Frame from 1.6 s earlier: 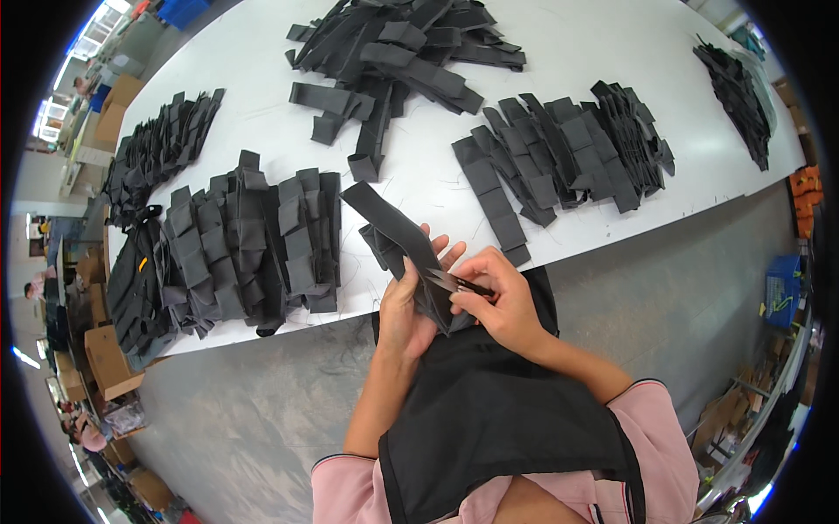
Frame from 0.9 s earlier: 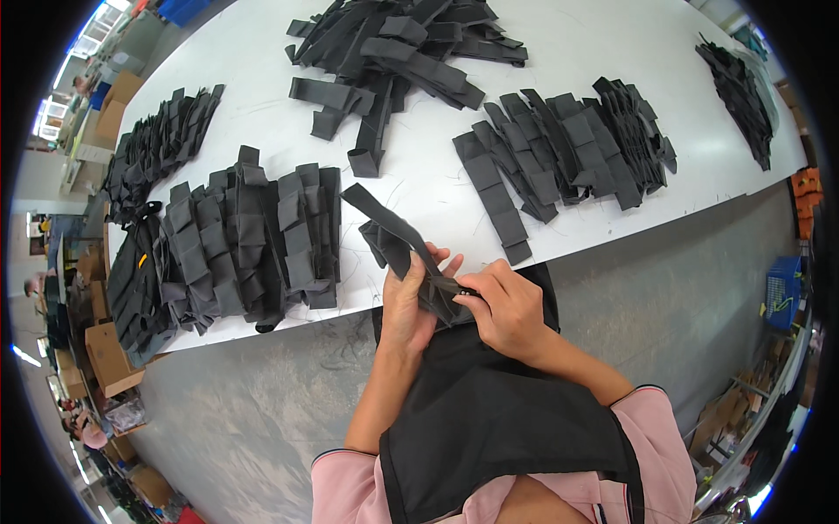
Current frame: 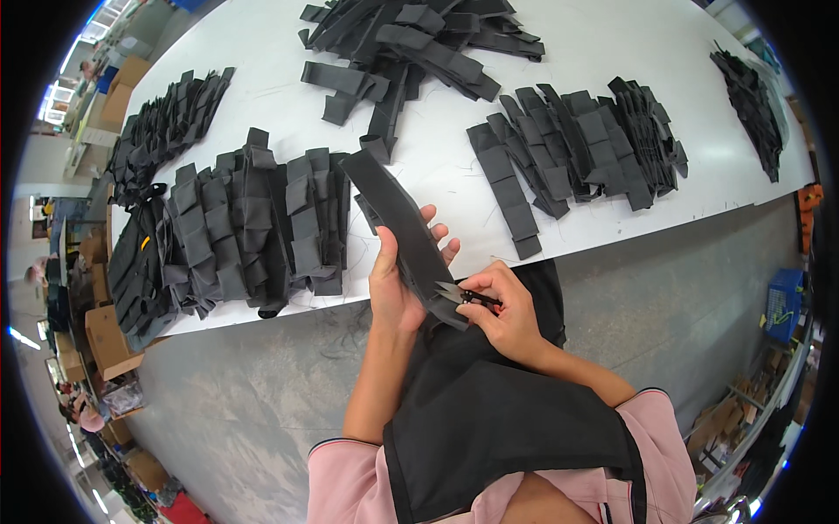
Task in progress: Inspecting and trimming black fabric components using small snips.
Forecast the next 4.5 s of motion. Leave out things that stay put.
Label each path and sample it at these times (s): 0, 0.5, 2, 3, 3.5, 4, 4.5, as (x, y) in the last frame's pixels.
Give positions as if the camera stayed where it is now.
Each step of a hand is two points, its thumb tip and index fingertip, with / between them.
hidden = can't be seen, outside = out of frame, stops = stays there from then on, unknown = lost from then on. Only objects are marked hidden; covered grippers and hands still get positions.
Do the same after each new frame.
black looped fabric strip: (408, 240) (408, 239) (414, 226) (408, 230) (415, 239) (414, 267) (423, 269)
small black snips with orange cord: (468, 296) (459, 309) (455, 283) (481, 275) (474, 277) (472, 278) (449, 313)
left hand: (370, 231)/(416, 207) (373, 234)/(419, 205) (395, 242)/(437, 209) (391, 244)/(418, 221) (392, 244)/(423, 227) (414, 250)/(422, 269) (430, 249)/(433, 277)
right hand: (462, 306)/(467, 289) (457, 312)/(458, 298) (457, 290)/(459, 274) (479, 284)/(483, 266) (477, 283)/(478, 268) (468, 290)/(472, 271) (448, 321)/(448, 303)

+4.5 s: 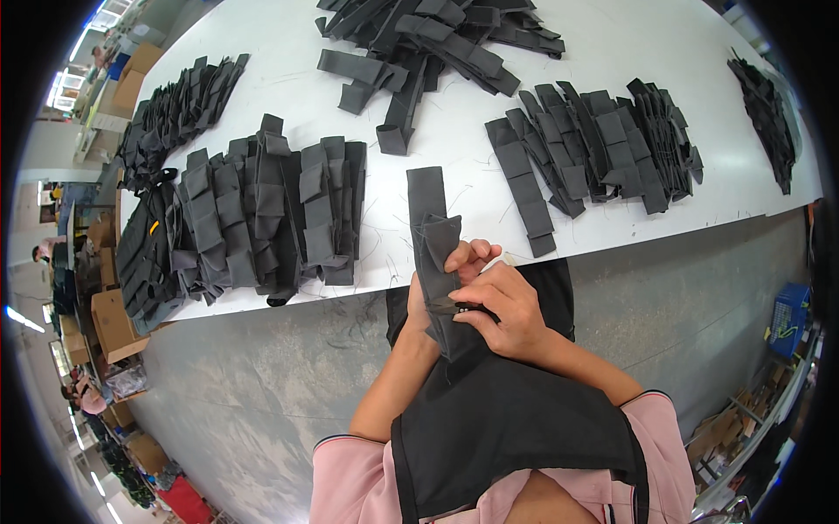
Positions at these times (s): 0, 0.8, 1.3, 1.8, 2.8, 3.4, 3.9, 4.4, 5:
black looped fabric strip: (437, 262) (462, 258) (460, 261) (458, 269) (472, 271) (495, 287) (475, 292) (470, 305) (471, 253)
small black snips with orange cord: (461, 308) (498, 297) (509, 244) (507, 251) (495, 252) (536, 218) (535, 220) (549, 232) (549, 225)
left hand: (445, 242)/(447, 270) (444, 243)/(474, 230) (453, 248)/(468, 240) (451, 255)/(468, 249) (470, 257)/(482, 252) (487, 263)/(504, 231) (469, 243)/(500, 217) (473, 260)/(514, 242) (497, 271)/(488, 227)
right hand: (461, 316)/(462, 297) (472, 308)/(467, 288) (508, 253)/(508, 228) (510, 259)/(508, 240) (498, 261)/(496, 241) (508, 234)/(503, 222) (538, 228)/(534, 207) (551, 242)/(545, 225) (547, 232)/(547, 215)

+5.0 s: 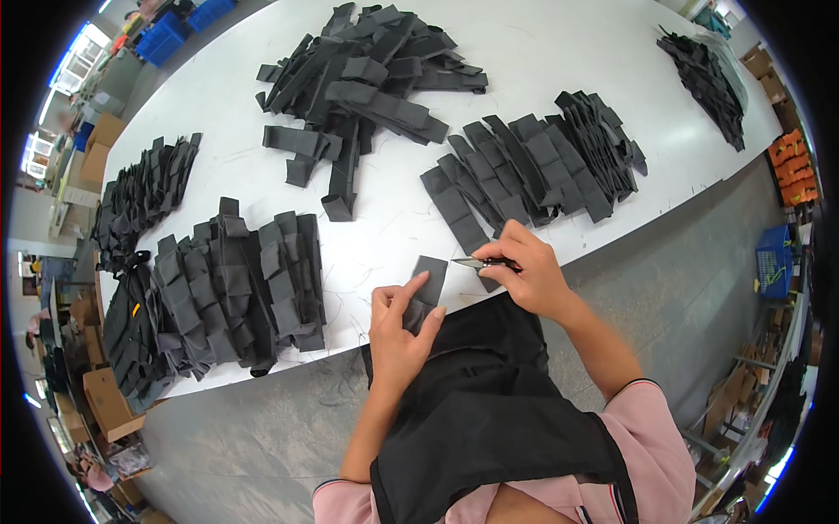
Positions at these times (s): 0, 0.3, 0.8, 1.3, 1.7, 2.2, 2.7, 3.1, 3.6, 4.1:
black looped fabric strip: (419, 304) (417, 301) (441, 313) (422, 315) (425, 318) (428, 316) (426, 304) (429, 304) (430, 324) (427, 323)
small black snips with orange cord: (486, 263) (474, 266) (468, 253) (462, 293) (456, 294) (452, 298) (439, 299) (445, 302) (466, 308) (459, 345)
left hand: (447, 315)/(430, 277) (439, 309)/(421, 273) (424, 326)/(417, 275) (427, 298)/(430, 298) (430, 301)/(434, 300) (437, 309)/(436, 300) (438, 313)/(419, 288) (440, 313)/(418, 286) (442, 321)/(438, 311) (429, 326)/(430, 322)
right hand: (486, 270)/(482, 255) (474, 276)/(473, 259) (441, 261)/(450, 265) (470, 298)/(466, 281) (461, 301)/(459, 286) (459, 303)/(455, 289) (449, 304)/(441, 290) (453, 306)/(448, 292) (445, 318)/(449, 302) (453, 347)/(445, 332)

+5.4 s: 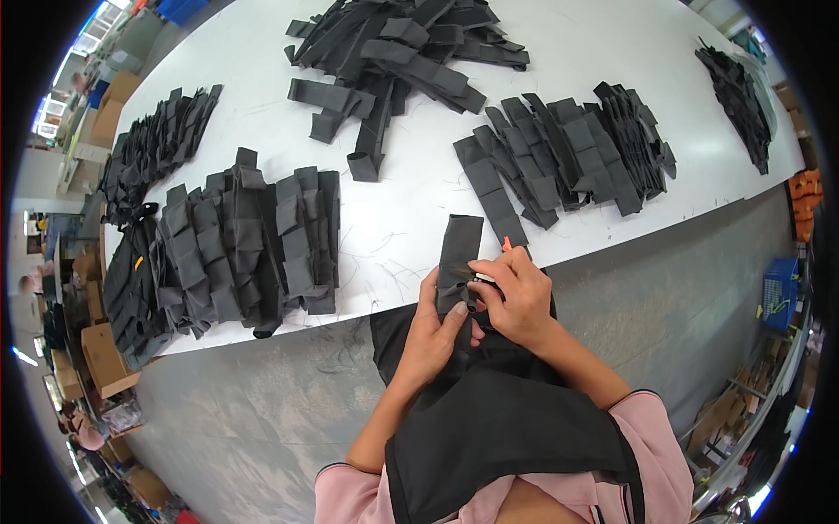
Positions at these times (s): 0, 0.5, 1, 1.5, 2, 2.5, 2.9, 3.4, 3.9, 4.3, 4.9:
black looped fabric strip: (455, 286) (457, 287) (455, 286) (439, 290) (436, 314) (439, 319) (439, 321) (439, 316) (429, 283) (424, 275) (421, 271)
small black snips with orange cord: (477, 276) (474, 275) (495, 264) (459, 298) (461, 305) (465, 313) (468, 309) (467, 308) (483, 297) (470, 302) (466, 302)
left hand: (464, 304)/(448, 267) (466, 306)/(451, 268) (463, 293)/(462, 282) (452, 306)/(447, 307) (451, 323)/(451, 320) (455, 329)/(457, 324) (456, 332)/(459, 325) (429, 297)/(454, 310) (421, 281)/(430, 274) (418, 279)/(413, 257) (415, 278)/(417, 261)
right hand: (477, 282)/(479, 266) (478, 280)/(476, 264) (490, 267)/(493, 252) (463, 307)/(456, 288) (469, 312)/(457, 293) (473, 316)/(465, 301) (473, 313)/(464, 298) (474, 315)/(465, 302) (491, 307)/(486, 286) (473, 311)/(472, 290) (464, 314)/(468, 292)

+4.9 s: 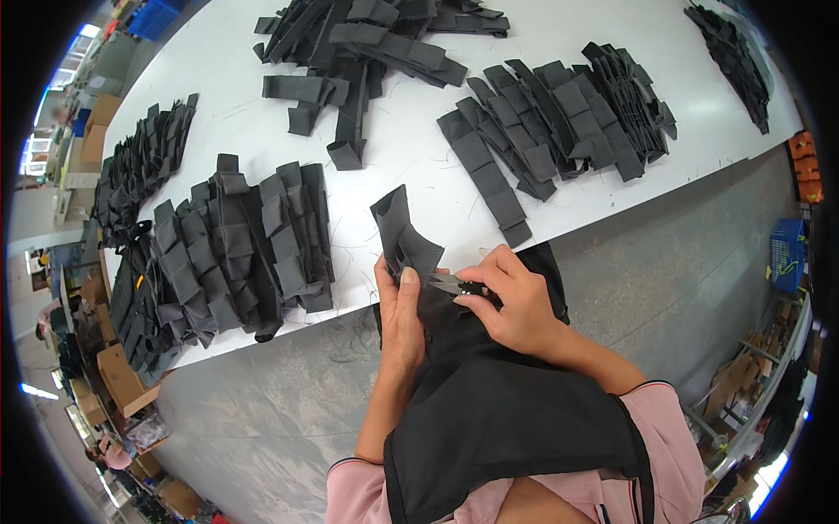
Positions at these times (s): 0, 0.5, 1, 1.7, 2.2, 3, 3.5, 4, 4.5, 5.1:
black looped fabric strip: (413, 259) (413, 257) (429, 258) (419, 256) (390, 250) (371, 254) (367, 252) (372, 255) (377, 253) (394, 259)
small black snips with orange cord: (463, 288) (455, 286) (467, 266) (464, 270) (479, 306) (462, 310) (461, 307) (459, 309) (474, 300) (459, 352)
left hand: (406, 268)/(408, 249) (404, 267)/(410, 249) (409, 261)/(424, 242) (413, 255)/(417, 237) (383, 242)/(395, 231) (358, 243)/(361, 236) (357, 247)/(353, 239) (354, 247)/(360, 239) (361, 243)/(370, 231) (375, 233)/(385, 226)
right hand: (462, 300)/(463, 278) (456, 296)/(456, 276) (452, 275)/(441, 253) (465, 277)/(462, 258) (481, 315)/(477, 294) (464, 319)/(465, 303) (457, 318)/(463, 300) (463, 318)/(466, 302) (474, 310)/(478, 294) (462, 333)/(454, 334)

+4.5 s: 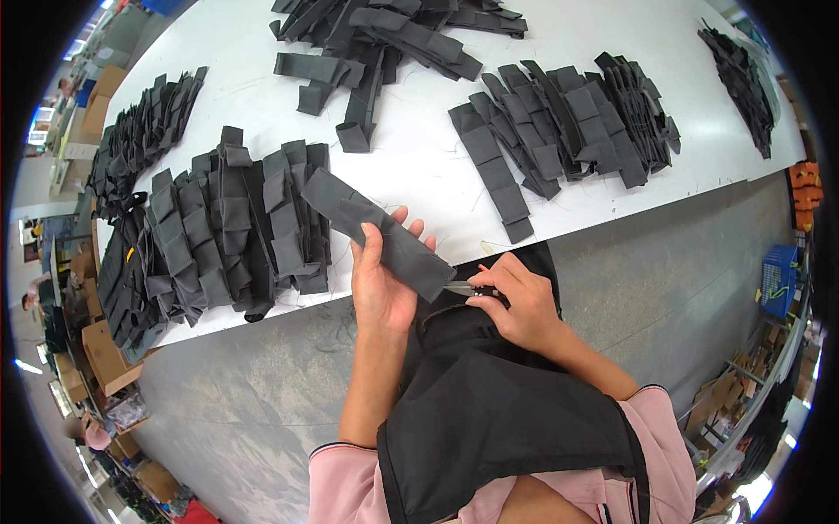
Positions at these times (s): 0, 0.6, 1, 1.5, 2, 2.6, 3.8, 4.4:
black looped fabric strip: (380, 236) (398, 242) (401, 228) (408, 231) (409, 233) (422, 239) (440, 305) (441, 298)
small black snips with orange cord: (476, 291) (457, 343) (495, 287) (469, 280) (461, 289) (470, 288) (503, 252) (496, 292)
left hand: (366, 224)/(375, 213) (382, 214)/(391, 209) (398, 210)/(398, 203) (406, 214)/(408, 206) (405, 218)/(413, 213) (392, 222)/(430, 215) (448, 294)/(442, 269) (456, 312)/(443, 271)
right hand: (475, 300)/(480, 284) (461, 324)/(454, 324) (489, 298)/(494, 270) (481, 290)/(476, 272) (467, 301)/(463, 280) (466, 298)/(469, 275) (489, 260)/(491, 247) (495, 303)/(497, 280)

